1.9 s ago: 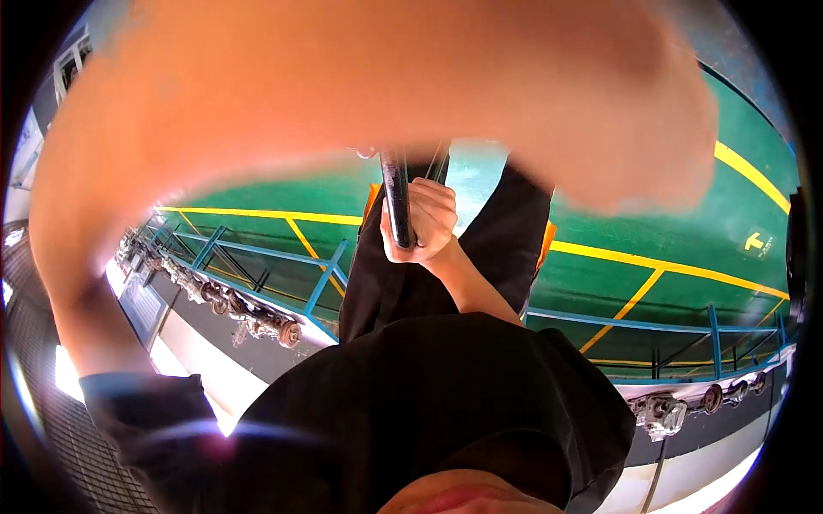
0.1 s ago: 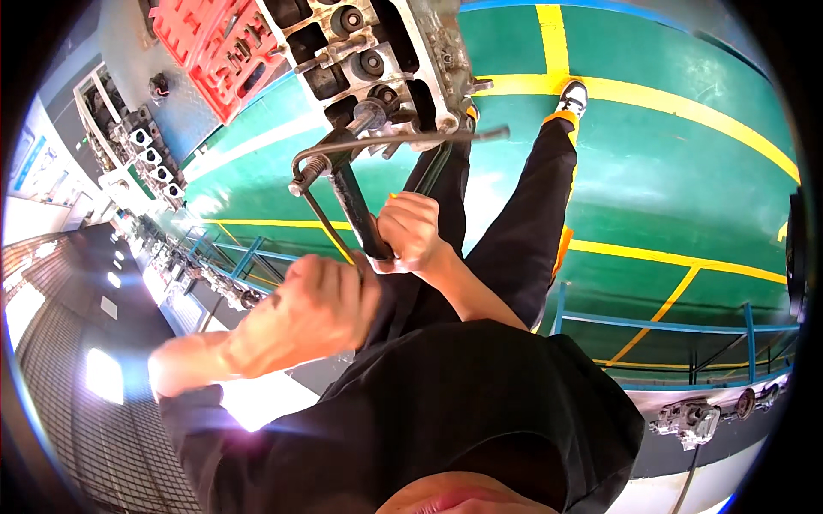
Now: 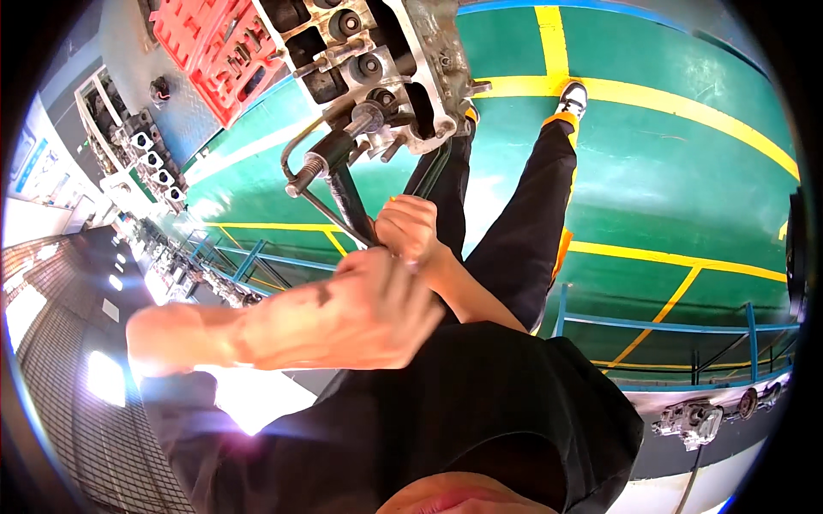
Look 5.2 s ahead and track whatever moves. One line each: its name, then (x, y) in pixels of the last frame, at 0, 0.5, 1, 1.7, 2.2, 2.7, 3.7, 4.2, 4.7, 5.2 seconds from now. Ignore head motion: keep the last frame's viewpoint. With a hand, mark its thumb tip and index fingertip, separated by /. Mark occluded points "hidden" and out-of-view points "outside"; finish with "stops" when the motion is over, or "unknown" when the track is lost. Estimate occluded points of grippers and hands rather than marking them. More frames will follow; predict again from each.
black valve spring compressor with bent metal crank handle: (342, 177) (344, 173) (330, 179) (345, 183) (340, 180) (352, 197) (362, 183) (364, 178) (344, 173) (372, 161)
left hand: (384, 286)/(383, 282) outside (179, 112)/(193, 93) (261, 229)/(259, 222) (371, 296)/(379, 276) (378, 54)/(394, 29) (321, 259)/(320, 252) (401, 288)/(396, 272) outside (269, 221)/(266, 203)
right hand: (364, 220)/(392, 240) (373, 218)/(400, 237) (368, 225)/(398, 241) (372, 226)/(398, 239) (370, 222)/(397, 239) (361, 220)/(386, 231) (380, 232)/(403, 240) (376, 233)/(400, 235) (388, 230)/(410, 231) (387, 217)/(396, 222)

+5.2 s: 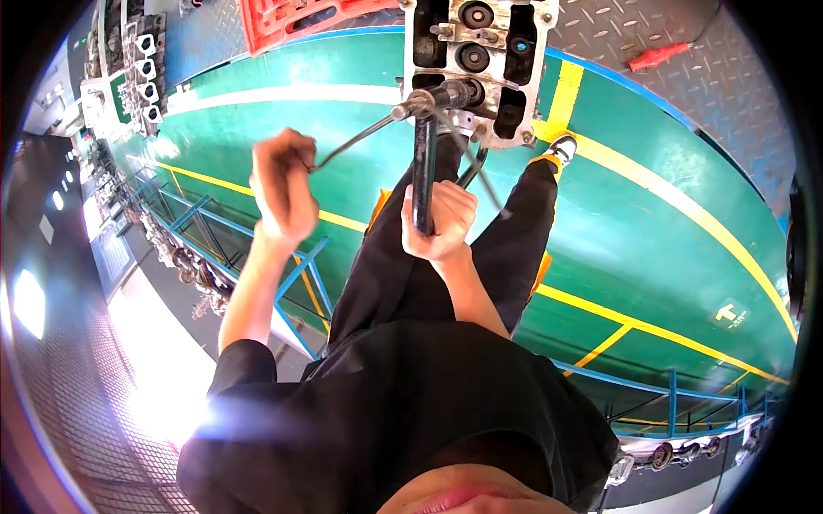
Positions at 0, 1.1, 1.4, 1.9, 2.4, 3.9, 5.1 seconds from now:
black valve spring compressor with bent metal crank handle: (424, 139) (496, 128) (482, 127) (479, 111) (465, 119) (472, 118) (472, 127)
left hand: (293, 159)/(305, 137) outside (418, 34)/(430, 7) (453, 96)/(458, 88) (414, 180)/(427, 147) (524, 223)/(532, 209) (469, 222)/(478, 223)
right hand: (409, 196)/(416, 204) (463, 149)/(461, 168) (452, 148)/(454, 169) (450, 138)/(459, 169) (447, 138)/(461, 158) (445, 160)/(442, 161) (446, 149)/(456, 167)

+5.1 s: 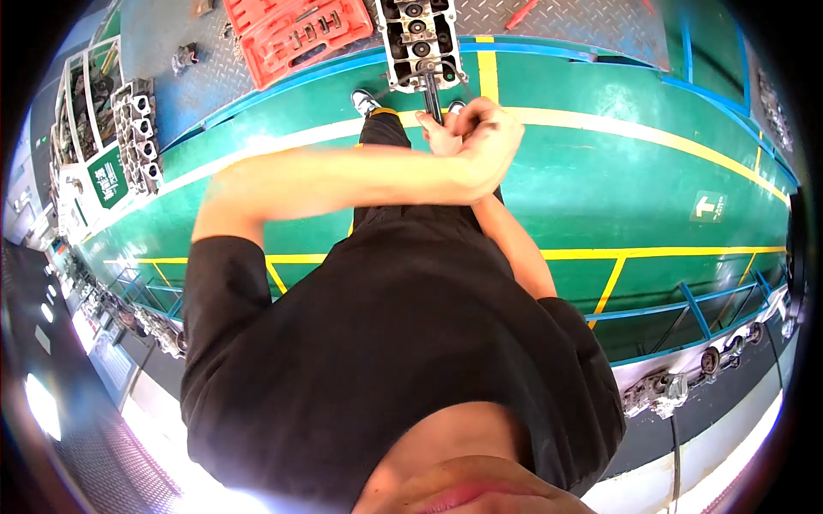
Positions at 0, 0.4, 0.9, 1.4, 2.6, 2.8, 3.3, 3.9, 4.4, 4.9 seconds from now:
left hand: (448, 127)/(453, 123) (439, 8)/(425, 10) (395, 124)/(386, 131) (472, 116)/(477, 119) (487, 125)/(487, 119) (511, 56)/(503, 45) (371, 41)/(374, 53) (460, 122)/(457, 124) (484, 19)/(466, 13) (345, 141)/(350, 153)

